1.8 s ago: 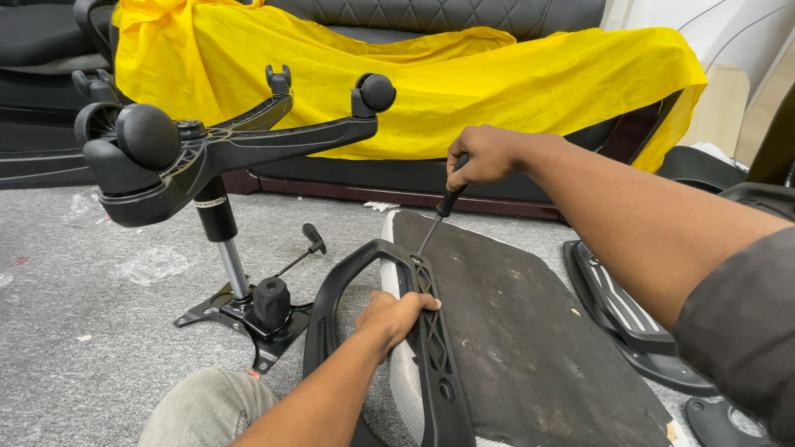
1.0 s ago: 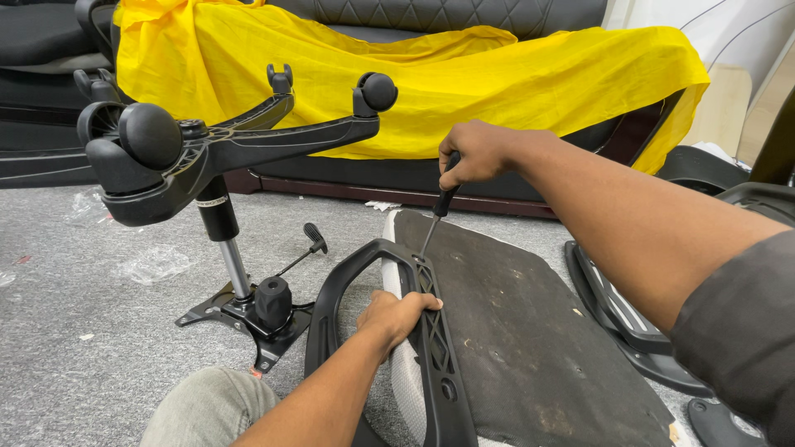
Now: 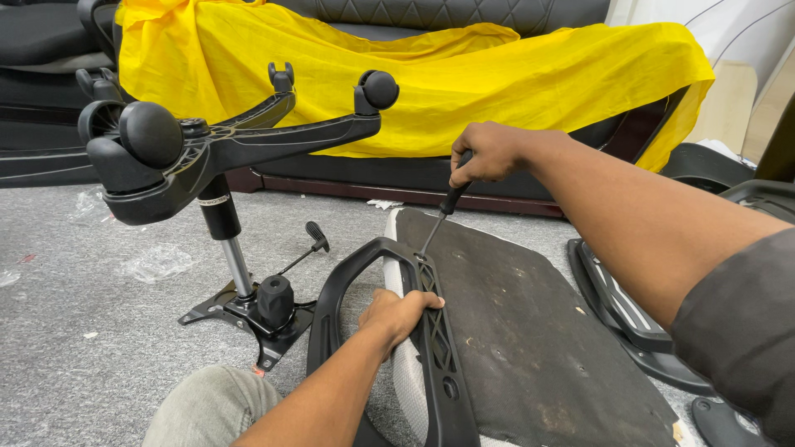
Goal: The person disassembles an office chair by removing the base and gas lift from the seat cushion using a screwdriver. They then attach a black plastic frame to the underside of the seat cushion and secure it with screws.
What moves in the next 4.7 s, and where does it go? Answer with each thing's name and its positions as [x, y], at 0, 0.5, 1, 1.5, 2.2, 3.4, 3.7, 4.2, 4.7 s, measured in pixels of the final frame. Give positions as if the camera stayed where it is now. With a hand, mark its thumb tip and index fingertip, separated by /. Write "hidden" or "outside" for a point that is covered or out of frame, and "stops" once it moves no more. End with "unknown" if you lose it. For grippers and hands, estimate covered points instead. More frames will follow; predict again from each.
black-handled screwdriver: [447, 206] [450, 208] [452, 209] [466, 215] [536, 331] outside outside outside outside
black plastic armrest frame: [436, 337] [438, 343] [437, 342] [438, 337] [438, 348] [451, 345] stops
left hand: [437, 304]/[391, 305] [439, 308]/[391, 308] [437, 308]/[391, 308] [442, 301]/[390, 303] [428, 302]/[423, 317] [469, 299]/[435, 252] [608, 351]/[579, 312] [717, 431]/[674, 397] outside/[694, 425]
right hand: [457, 187]/[466, 179] [450, 184]/[472, 186] [462, 188]/[466, 185] [473, 193]/[490, 200] [556, 350]/[551, 346] outside outside outside outside

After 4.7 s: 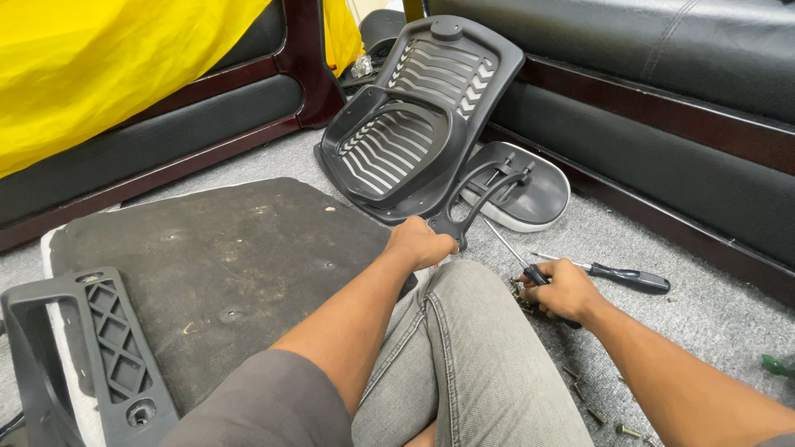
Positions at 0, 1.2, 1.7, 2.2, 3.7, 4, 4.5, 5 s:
black-handled screwdriver: [533, 273] [527, 238] [458, 216] [358, 230] [198, 318] [189, 322] [181, 329] [175, 335]
small metal screw: hidden [503, 252] [442, 232] [341, 252] [185, 364] [179, 370] [173, 375] [172, 389]
left hand: [454, 251]/[433, 250] [437, 249]/[418, 256] [405, 244]/[385, 249] [325, 253]/[309, 254] [145, 348]/[126, 380] [147, 344]/[123, 383] [144, 349]/[120, 389] [146, 348]/[117, 388]
right hand: [523, 294]/[523, 284] [505, 247]/[503, 252] [446, 239]/[443, 235] [349, 255]/[346, 254] [193, 357]/[182, 361] [181, 366]/[177, 364] [177, 374]/[170, 373] [168, 387]/[180, 380]

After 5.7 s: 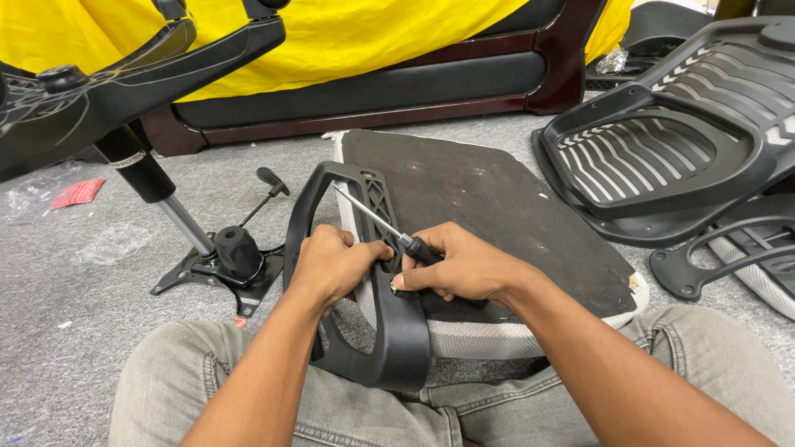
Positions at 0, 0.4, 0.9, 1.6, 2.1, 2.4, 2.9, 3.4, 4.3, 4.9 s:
black-handled screwdriver: [414, 247] [413, 248] [444, 244] [473, 226] [464, 225] [460, 228] [455, 226] [445, 220] [427, 219] [430, 225]
black plastic armrest frame: [381, 243] [379, 247] [378, 252] [372, 251] stops
seat cushion with dark underside: [470, 220] [470, 220] [456, 229] [453, 232] [454, 237] [455, 238] [455, 241] [453, 239] stops
small metal screw: [395, 286] [394, 289] [394, 289] [384, 292] [379, 299] [376, 302] [378, 304] [379, 303] [374, 307] [370, 306]
left hand: [385, 252]/[357, 273] [388, 259]/[359, 256] [383, 277]/[370, 253] [379, 282]/[363, 250] [376, 284]/[362, 251] [375, 285]/[350, 247] [379, 288]/[330, 246] stops
right hand: [395, 286]/[413, 282] [410, 279]/[406, 275] [467, 261]/[455, 236] [509, 204]/[499, 197] [490, 194]/[498, 193] [483, 195]/[490, 194] [478, 193]/[483, 190] [463, 181]/[473, 172] [457, 184]/[452, 155] [438, 182]/[451, 172]

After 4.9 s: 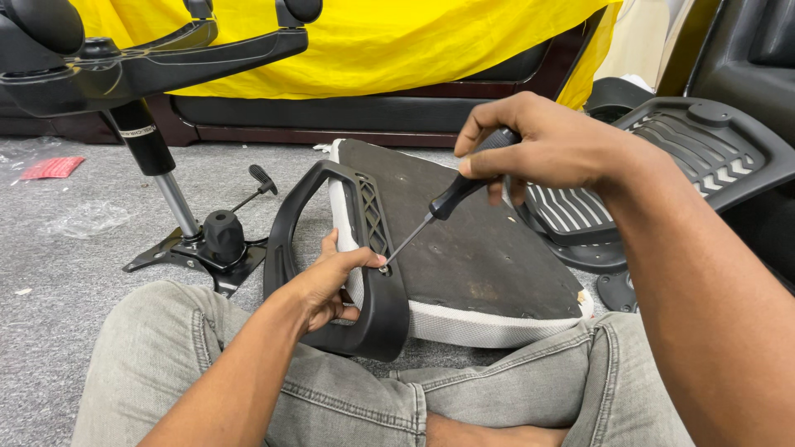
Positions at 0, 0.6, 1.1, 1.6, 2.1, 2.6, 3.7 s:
right hand: [455, 170]/[463, 167] [453, 169]/[472, 166] [463, 170]/[473, 168] [451, 157]/[456, 146] [442, 160]/[453, 152] [438, 149]/[461, 139] [438, 153]/[460, 141]

